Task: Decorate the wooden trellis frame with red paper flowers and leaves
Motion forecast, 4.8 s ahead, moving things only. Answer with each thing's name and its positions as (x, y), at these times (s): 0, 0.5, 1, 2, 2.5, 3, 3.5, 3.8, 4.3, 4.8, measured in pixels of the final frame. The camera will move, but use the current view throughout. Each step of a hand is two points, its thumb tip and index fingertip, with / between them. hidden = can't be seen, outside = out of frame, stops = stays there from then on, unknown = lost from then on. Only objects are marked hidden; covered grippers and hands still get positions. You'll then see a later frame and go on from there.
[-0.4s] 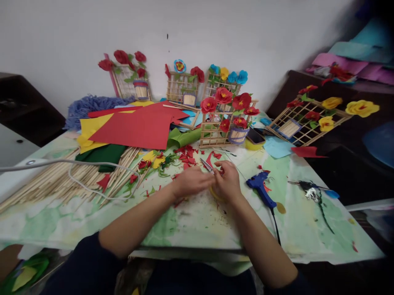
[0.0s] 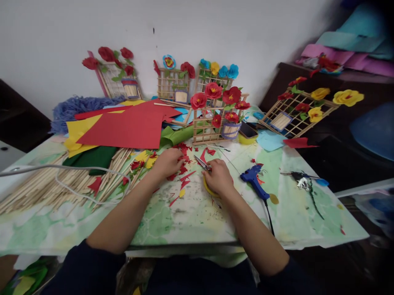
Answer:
yellow-handled scissors: (208, 179) (210, 178) (207, 177) (202, 169) hidden hidden hidden (217, 184) stops
green paper leaf sprig: hidden hidden hidden hidden hidden (171, 159) (190, 162) (194, 161) (190, 162) (190, 163)
left hand: (184, 159)/(183, 159) (179, 157)/(177, 159) (189, 161)/(188, 163) (159, 168)/(156, 170) (152, 144)/(152, 148) (171, 161)/(172, 159) (186, 164)/(184, 165) (169, 160)/(169, 160) (143, 169)/(145, 169) (156, 150)/(154, 152)
right hand: (204, 171)/(206, 166) (213, 170)/(211, 167) (205, 172)/(208, 169) (201, 168)/(202, 165) (173, 157)/(172, 157) (184, 174)/(185, 175) (187, 165)/(188, 157) (193, 162)/(192, 167) (190, 163)/(190, 169) (191, 165)/(187, 164)

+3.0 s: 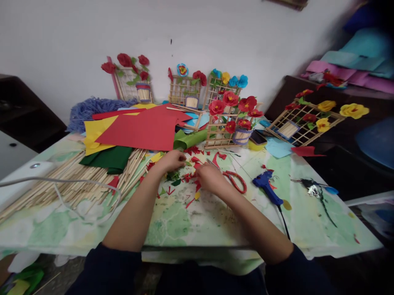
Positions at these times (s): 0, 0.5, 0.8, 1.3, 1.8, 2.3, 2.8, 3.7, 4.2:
green paper leaf sprig: (185, 161) (206, 165) (209, 164) (205, 166) (205, 166) (205, 165) (209, 166) (195, 169) (206, 159)
left hand: (186, 164)/(185, 162) (203, 167)/(201, 168) (186, 162)/(185, 162) (159, 171)/(160, 170) (175, 152)/(171, 154) (181, 166)/(179, 163) (189, 183)/(190, 183) (198, 166)/(192, 168) (201, 157)/(199, 152)
right hand: (199, 176)/(199, 178) (203, 168)/(204, 161) (209, 166)/(207, 170) (206, 166)/(205, 172) (207, 168)/(202, 167) (207, 168)/(202, 168) (206, 167)/(206, 168) (195, 177)/(195, 175) (208, 164)/(206, 168)

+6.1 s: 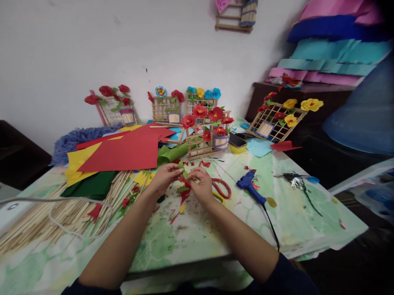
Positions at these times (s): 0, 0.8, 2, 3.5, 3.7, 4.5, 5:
green paper leaf sprig: (184, 171) (189, 175) (191, 152) (196, 137) stops
left hand: (186, 170)/(181, 170) (190, 180)/(190, 170) (191, 156)/(186, 153) (195, 139)/(190, 140) (197, 140)/(193, 140) (198, 138)/(193, 140) (199, 137)/(193, 137)
right hand: (190, 179)/(187, 180) (190, 174)/(192, 178) (196, 150)/(196, 154) (206, 130)/(204, 130) (207, 130)/(204, 131) (204, 130)/(203, 132) (203, 131)/(203, 133)

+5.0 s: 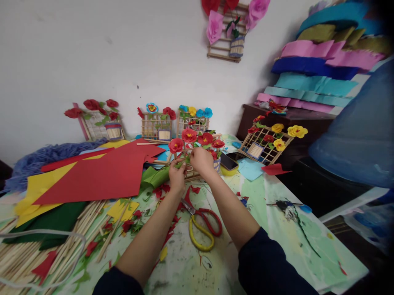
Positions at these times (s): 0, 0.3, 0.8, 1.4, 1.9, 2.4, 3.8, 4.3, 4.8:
blue hot glue gun: (244, 201) (244, 201) (244, 201) (244, 201) (239, 213) (240, 214) (242, 220) stops
left hand: (187, 163)/(181, 161) (186, 163)/(180, 161) (186, 162)/(181, 160) (187, 161)/(180, 161) (186, 161)/(180, 161) (186, 161)/(179, 161) (175, 172)/(177, 171) (188, 161)/(187, 160) (188, 158)/(187, 159)
right hand: (192, 155)/(192, 157) (193, 153)/(192, 154) (194, 153)/(194, 155) (204, 192)/(204, 194) (244, 214)/(245, 208) (240, 221)/(243, 214) (231, 196)/(234, 191) (224, 164)/(224, 157) (223, 157)/(219, 153)

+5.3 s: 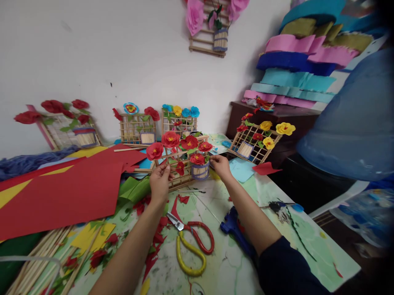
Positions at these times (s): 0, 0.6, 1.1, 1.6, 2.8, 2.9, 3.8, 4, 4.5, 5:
left hand: (171, 166)/(170, 167) (171, 166)/(169, 167) (171, 165)/(169, 166) (171, 165)/(169, 166) (193, 173)/(189, 170) (193, 170)/(189, 169) (189, 164)/(188, 166) (185, 165)/(186, 167) stops

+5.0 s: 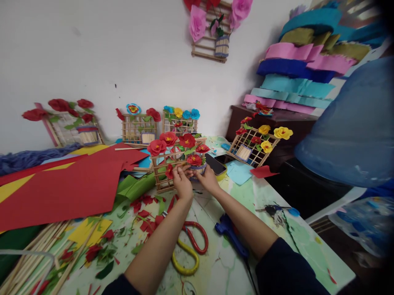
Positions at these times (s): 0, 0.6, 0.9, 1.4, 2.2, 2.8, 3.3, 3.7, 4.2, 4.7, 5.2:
left hand: (180, 165)/(181, 166) (172, 163)/(175, 162) (176, 159)/(178, 157) (181, 158)/(186, 161) (189, 166)/(186, 166) (188, 182)/(187, 181) (161, 166)/(160, 164) (163, 165)/(157, 164) (165, 165)/(161, 165) (165, 165)/(162, 165) (165, 164)/(166, 164)
right hand: (194, 171)/(200, 165) (195, 171)/(200, 165) (194, 172)/(200, 165) (194, 172)/(200, 165) (194, 171)/(201, 167) (197, 172)/(205, 164) (182, 168)/(180, 166) (181, 169)/(179, 168) (188, 165)/(185, 164) (178, 163)/(175, 163) (177, 162)/(177, 168)

